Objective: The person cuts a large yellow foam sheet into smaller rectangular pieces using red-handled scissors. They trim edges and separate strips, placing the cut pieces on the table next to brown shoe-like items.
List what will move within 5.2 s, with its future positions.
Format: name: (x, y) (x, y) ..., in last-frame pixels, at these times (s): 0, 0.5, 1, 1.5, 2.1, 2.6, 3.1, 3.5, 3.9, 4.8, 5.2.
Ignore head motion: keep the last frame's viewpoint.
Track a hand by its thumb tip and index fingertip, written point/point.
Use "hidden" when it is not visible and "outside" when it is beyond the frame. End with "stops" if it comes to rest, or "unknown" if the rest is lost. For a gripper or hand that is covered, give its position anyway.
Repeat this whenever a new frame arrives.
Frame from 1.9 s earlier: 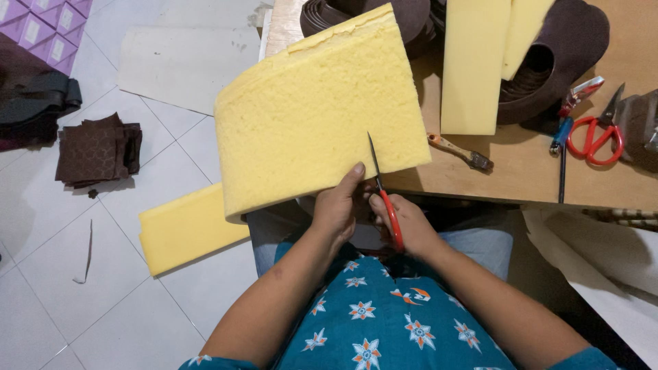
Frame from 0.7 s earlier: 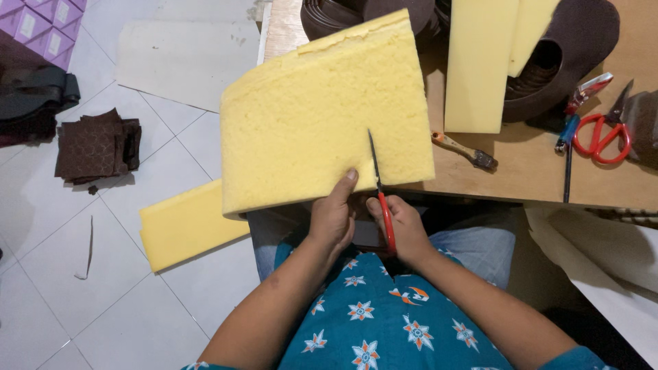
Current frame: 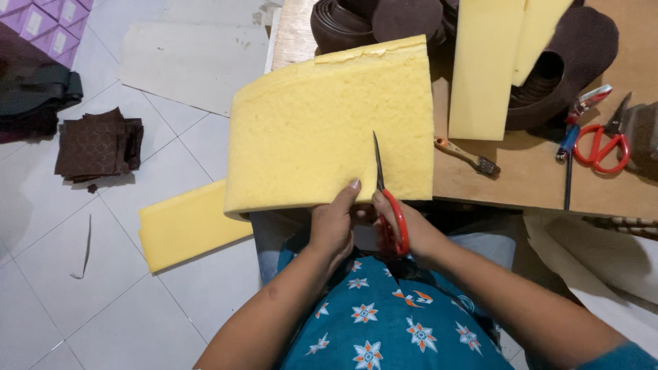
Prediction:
red-handled scissors: (385, 194) (385, 198) (402, 208) (387, 186) (386, 185) (388, 177) (390, 167) (390, 161) stops
large yellow foam sheet: (327, 132) (329, 133) (332, 137) (332, 139) (334, 141) (336, 140) (336, 138) (335, 139) (330, 140) (313, 143) (308, 144)
left hand: (355, 183)/(359, 180) (358, 185)/(364, 185) (357, 185)/(364, 183) (357, 188)/(362, 187) (356, 193)/(363, 191) (358, 196)/(364, 193) (357, 196)/(364, 193) (355, 196)/(359, 191) (314, 198)/(319, 183) (319, 201)/(323, 195) (319, 199)/(325, 196)
right hand: (377, 195)/(370, 217) (376, 204)/(365, 218) (401, 204)/(390, 236) (381, 184)/(368, 212) (378, 189)/(368, 205) (379, 183)/(368, 199) (379, 172)/(375, 191) (379, 164)/(373, 181) (378, 165)/(367, 179) (377, 166)/(373, 184) (376, 171)/(372, 182)

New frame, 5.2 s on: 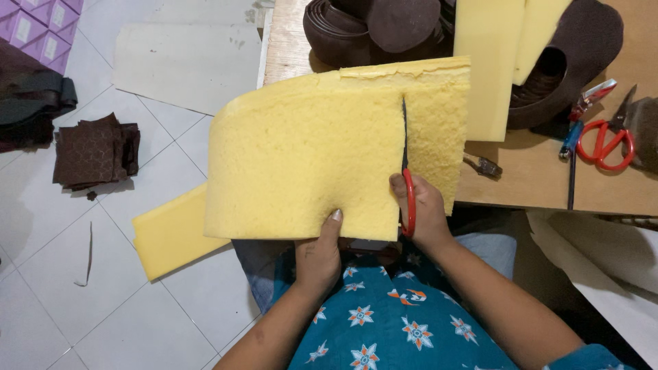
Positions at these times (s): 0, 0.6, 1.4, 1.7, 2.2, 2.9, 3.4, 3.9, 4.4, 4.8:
red-handled scissors: (406, 171) (412, 158) (417, 151) (420, 134) (418, 136) (424, 155) (333, 175) (388, 155) (414, 150) (425, 170)
large yellow foam sheet: (324, 156) (329, 157) (331, 160) (328, 157) (324, 160) (330, 170) (280, 191) (126, 235) (79, 164) (160, 142)
left hand: (337, 214)/(342, 208) (338, 215)/(340, 208) (338, 218)/(340, 210) (337, 218)/(338, 210) (337, 216)/(338, 208) (346, 237)/(344, 226) (262, 246)/(240, 232) (67, 323)/(85, 292) (58, 157)/(57, 122) (182, 135)/(198, 116)
right hand: (394, 182)/(390, 193) (398, 161)/(388, 180) (405, 156)/(398, 176) (407, 137)/(397, 161) (403, 147)/(406, 167) (390, 195)/(390, 157) (303, 231)/(296, 185) (368, 185)/(370, 168) (396, 180)/(401, 168) (405, 198)/(409, 185)

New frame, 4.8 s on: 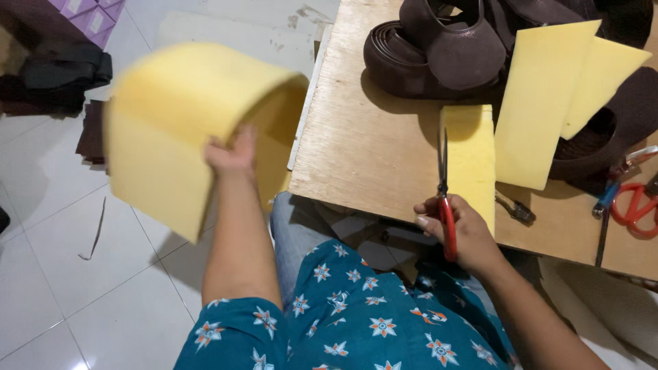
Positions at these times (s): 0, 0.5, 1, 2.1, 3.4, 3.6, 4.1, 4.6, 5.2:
red-handled scissors: (444, 197) (482, 216) (500, 221) (478, 179) (423, 216) stops
large yellow foam sheet: (190, 128) (255, 170) stops
rectangular yellow foam strip: (469, 164) (469, 164) (459, 195) (379, 189) (355, 163) (355, 167) (356, 169) (356, 172) (359, 183)
left hand: (210, 125)/(228, 109) (266, 209)/(270, 207) (393, 232)/(395, 228) (403, 236)/(401, 235) (391, 174)/(399, 169) (390, 178)/(399, 174) (393, 181)/(400, 176) (392, 181)/(400, 178) (395, 196)/(402, 192)
right hand: (420, 222)/(425, 209) (466, 234)/(491, 221) (469, 241)/(485, 227) (446, 202)/(450, 184) (411, 224)/(409, 234) (411, 230)/(409, 236) (415, 230)/(410, 237) (418, 232)/(412, 243) (416, 225)/(410, 235)

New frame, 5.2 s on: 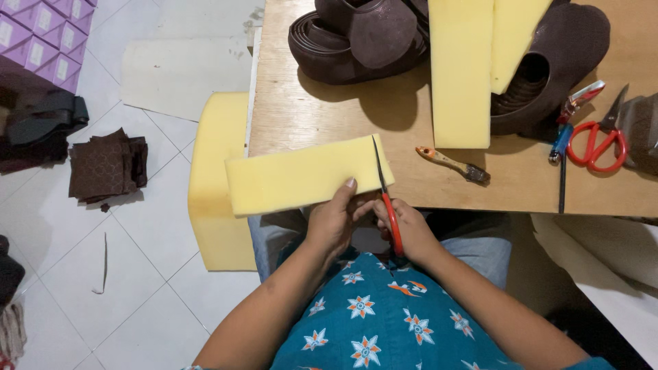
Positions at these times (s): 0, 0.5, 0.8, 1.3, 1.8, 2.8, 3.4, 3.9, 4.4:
red-handled scissors: (386, 195) (384, 195) (384, 196) (378, 209) (380, 205) (384, 201) (384, 201) (377, 207) (380, 205)
left hand: (350, 181)/(360, 175) (350, 182)/(359, 179) (345, 179)/(353, 176) (343, 169)/(347, 163) (350, 173)/(356, 170) (359, 188)/(361, 185) (338, 172)/(348, 169) (347, 175)/(354, 171) (347, 174)/(354, 172)
right hand: (377, 204)/(377, 215) (376, 204)/(377, 223) (375, 205)/(380, 223) (366, 220)/(376, 228) (371, 215)/(373, 222) (375, 207)/(377, 223) (374, 208)/(372, 218) (367, 218)/(371, 224) (371, 213)/(375, 227)

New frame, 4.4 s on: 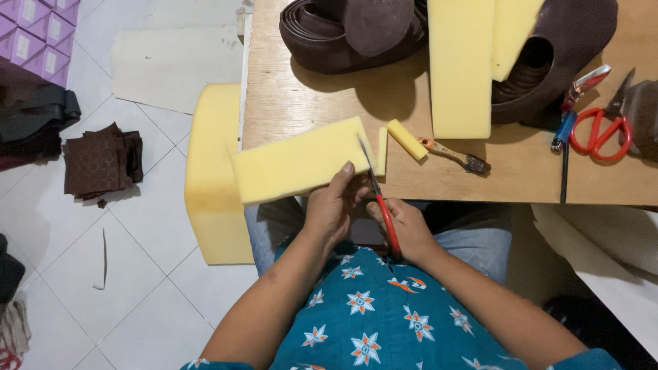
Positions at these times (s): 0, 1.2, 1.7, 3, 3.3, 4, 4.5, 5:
rectangular yellow foam strip: (302, 160) (302, 164) (298, 156) (311, 175) (307, 169) (300, 156) (304, 158) (312, 162)
left hand: (344, 166)/(352, 164) (330, 169)/(335, 162) (328, 161)/(336, 155) (346, 180)/(352, 171) (343, 174)/(351, 167) (337, 158)/(342, 153) (342, 159)/(346, 155) (336, 169)/(337, 163)
right hand: (370, 206)/(375, 220) (373, 196)/(374, 210) (363, 208)/(369, 217) (366, 203)/(363, 212) (369, 199)/(369, 213) (363, 208)/(367, 216) (364, 204)/(372, 216) (367, 205)/(374, 216)

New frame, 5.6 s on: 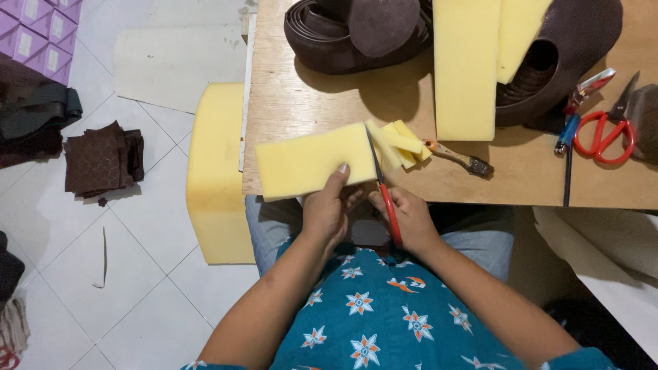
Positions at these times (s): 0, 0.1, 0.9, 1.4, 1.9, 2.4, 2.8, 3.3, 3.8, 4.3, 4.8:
red-handled scissors: (383, 187) (384, 183) (376, 195) (376, 195) (379, 193) (382, 188) (374, 200) (374, 196) (375, 193) stops
rectangular yellow foam strip: (316, 162) (316, 158) (309, 155) (312, 158) (323, 173) (317, 164) (302, 148) (312, 151) (313, 150) (324, 171) (321, 168)
left hand: (343, 168)/(348, 163) (340, 164)/(346, 159) (338, 158)/(340, 151) (341, 162)/(341, 156) (351, 178)/(352, 171) (346, 173)/(350, 171) (328, 158)/(335, 155) (339, 163)/(343, 156) (340, 162)/(345, 157) (353, 182)/(355, 177) (340, 179)/(346, 172)
right hand: (374, 197)/(379, 212) (375, 195)/(377, 207) (366, 205)/(371, 214) (367, 207)/(377, 218) (370, 204)/(368, 211) (372, 198)/(376, 212) (362, 212)/(368, 218) (365, 207)/(370, 215) (367, 205)/(374, 218) (368, 202)/(363, 204) (372, 202)/(370, 215)

